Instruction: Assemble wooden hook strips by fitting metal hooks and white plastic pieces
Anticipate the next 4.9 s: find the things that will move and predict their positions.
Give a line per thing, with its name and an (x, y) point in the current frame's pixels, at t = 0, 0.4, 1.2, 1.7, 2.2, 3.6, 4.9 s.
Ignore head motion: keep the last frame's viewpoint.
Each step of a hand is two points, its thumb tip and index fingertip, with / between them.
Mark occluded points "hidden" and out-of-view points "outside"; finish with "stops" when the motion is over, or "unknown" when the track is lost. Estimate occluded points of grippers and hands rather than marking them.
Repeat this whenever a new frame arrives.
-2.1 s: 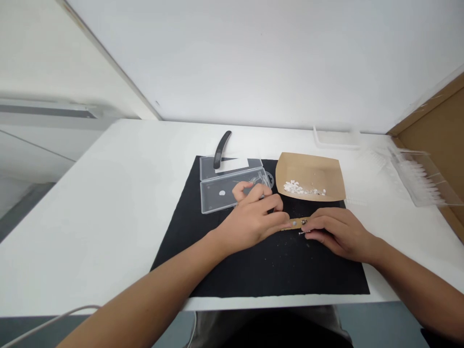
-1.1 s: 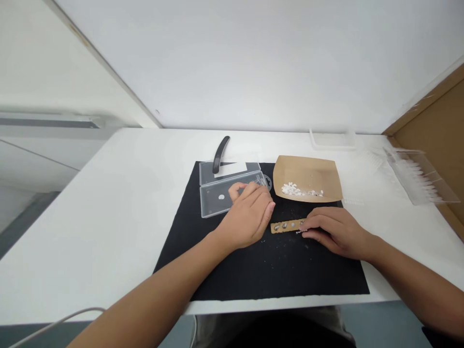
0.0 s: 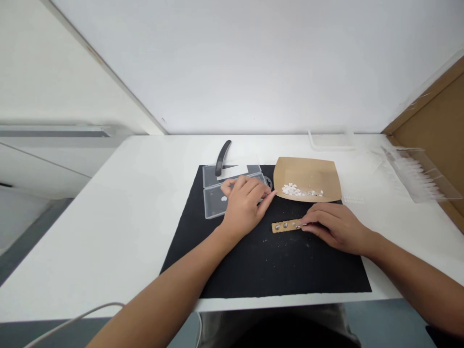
small metal hook peg: (304, 226) (304, 226) (304, 225) (305, 223) (311, 219) (297, 224) (296, 224)
left hand: (273, 190)/(266, 197) (269, 188)/(264, 198) (282, 190)/(282, 191) (281, 194)/(282, 195) (295, 237)/(287, 223) (293, 229)/(284, 222) (291, 230)/(283, 224)
right hand: (306, 228)/(301, 224) (306, 228)/(301, 225) (308, 226)/(302, 223) (310, 224)/(303, 224) (311, 215)/(309, 217) (295, 225)/(298, 222) (297, 223)/(297, 222)

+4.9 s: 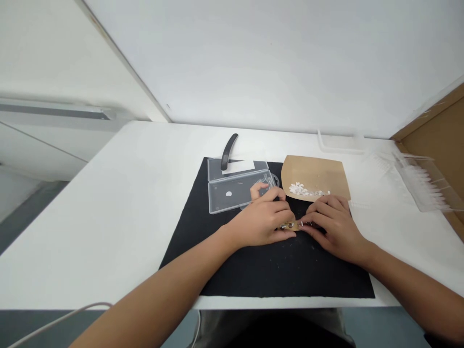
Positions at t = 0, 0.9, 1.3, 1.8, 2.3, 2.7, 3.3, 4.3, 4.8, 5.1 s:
small metal hook peg: (290, 226) (298, 223) (307, 230) (309, 242) (310, 244) (310, 243) (308, 239) (311, 238) (316, 232) (317, 230)
left hand: (297, 231)/(288, 224) (300, 223)/(298, 223) (307, 232)/(301, 232) (308, 248)/(300, 250) (308, 248)/(302, 253) (307, 244)/(303, 250) (307, 238)/(302, 242) (289, 214)/(286, 220) (288, 213)/(283, 227) (293, 217)/(286, 228)
right hand: (303, 224)/(303, 222) (303, 229)/(301, 218) (302, 233)/(304, 225) (306, 241)/(307, 237) (308, 242)/(309, 239) (309, 241)/(309, 238) (312, 232)/(308, 233) (321, 228)/(311, 232) (318, 225)/(313, 224) (319, 223)/(314, 222)

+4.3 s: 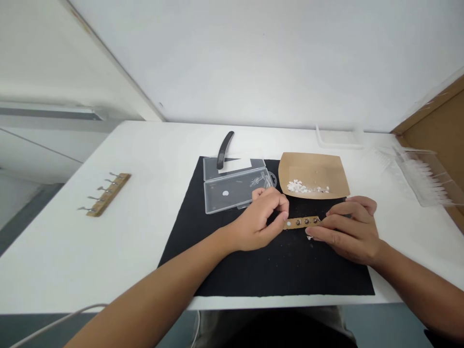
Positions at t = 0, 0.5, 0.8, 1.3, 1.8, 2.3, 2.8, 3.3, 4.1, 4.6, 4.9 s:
small metal hook peg: (310, 237) (314, 231) (315, 228) (314, 227) (318, 219) (327, 215) (327, 212) (313, 225) (314, 224) (302, 219) (294, 220)
left hand: (286, 213)/(283, 219) (285, 212)/(281, 226) (291, 216)/(284, 227) (295, 208)/(278, 217) (286, 196)/(271, 209) (276, 188)/(271, 202) (283, 187)/(281, 192) (299, 182)/(292, 186) (283, 194)/(285, 192) (289, 236)/(283, 219) (286, 231)/(280, 221)
right hand: (319, 226)/(309, 231) (316, 223)/(311, 223) (317, 221)/(312, 220) (316, 220)/(311, 220) (319, 216)/(314, 213) (326, 214)/(317, 214) (328, 213)/(317, 204) (319, 220)/(313, 221) (311, 226)/(314, 224) (300, 219)/(302, 218) (291, 221)/(295, 218)

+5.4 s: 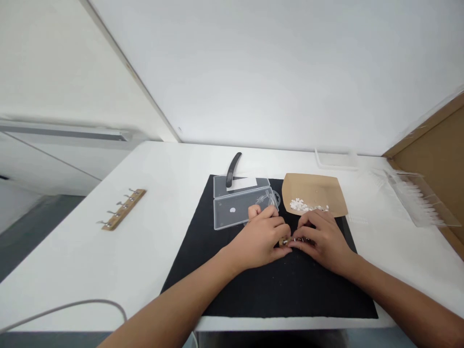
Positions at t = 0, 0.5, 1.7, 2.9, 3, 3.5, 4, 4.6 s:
small metal hook peg: (284, 243) (284, 243) (286, 241) (306, 246) (308, 248) (309, 253) (310, 245) (308, 242)
left hand: (291, 248)/(284, 239) (290, 247)/(283, 240) (291, 244)/(286, 244) (310, 245)/(301, 251) (310, 247)/(302, 253) (307, 262)/(299, 265) (305, 246)/(302, 251) (302, 237)/(299, 244)
right hand: (291, 241)/(295, 239) (295, 242)/(294, 239) (296, 243)/(293, 237) (301, 247)/(303, 246) (303, 247)/(304, 249) (304, 253)/(304, 253) (307, 244)/(304, 245) (306, 242)/(304, 242)

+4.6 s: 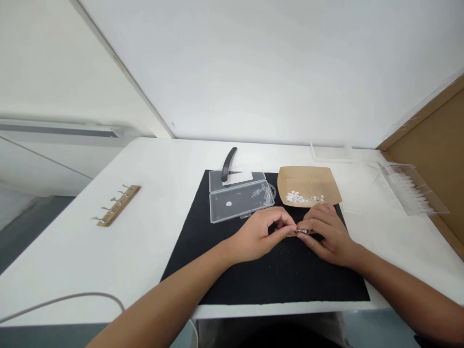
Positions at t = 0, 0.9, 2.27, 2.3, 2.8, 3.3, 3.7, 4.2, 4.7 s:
small metal hook peg: (302, 231) (300, 230) (302, 228) (302, 228) (304, 228) (301, 228) (302, 225) (306, 221) (309, 217)
left hand: (296, 227)/(293, 233) (293, 222)/(291, 228) (289, 218)/(284, 221) (289, 218)/(282, 221) (286, 215)/(282, 219) (278, 203)/(276, 200) (285, 210)/(276, 208) (286, 200)/(278, 206) (296, 183)/(297, 182)
right hand: (300, 232)/(298, 232) (302, 229)/(297, 229) (304, 227)/(299, 228) (304, 227)/(299, 227) (304, 228)/(298, 227) (304, 228)/(299, 227) (305, 226)/(298, 224) (308, 221)/(302, 219) (311, 219)/(306, 217)

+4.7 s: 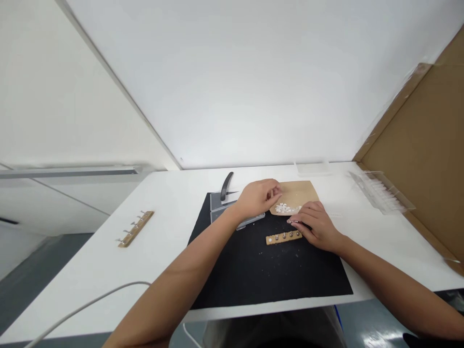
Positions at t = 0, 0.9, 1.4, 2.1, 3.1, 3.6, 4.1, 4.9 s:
small metal hook peg: (293, 222) (293, 226) (293, 225) (296, 223) (284, 233) (284, 236) (281, 240) (268, 239)
left hand: (279, 195)/(280, 194) (255, 222)/(252, 228) (258, 222)/(252, 227) (288, 201)/(282, 203) (284, 238)/(285, 228) (284, 240)/(286, 233) (279, 243)/(281, 239) (269, 242)/(269, 239)
right hand: (294, 223)/(290, 222) (297, 226)/(291, 226) (297, 224)/(292, 223) (298, 222)/(294, 221) (287, 234)/(287, 233) (287, 236)/(286, 236) (285, 244)/(283, 234) (293, 238)/(291, 238)

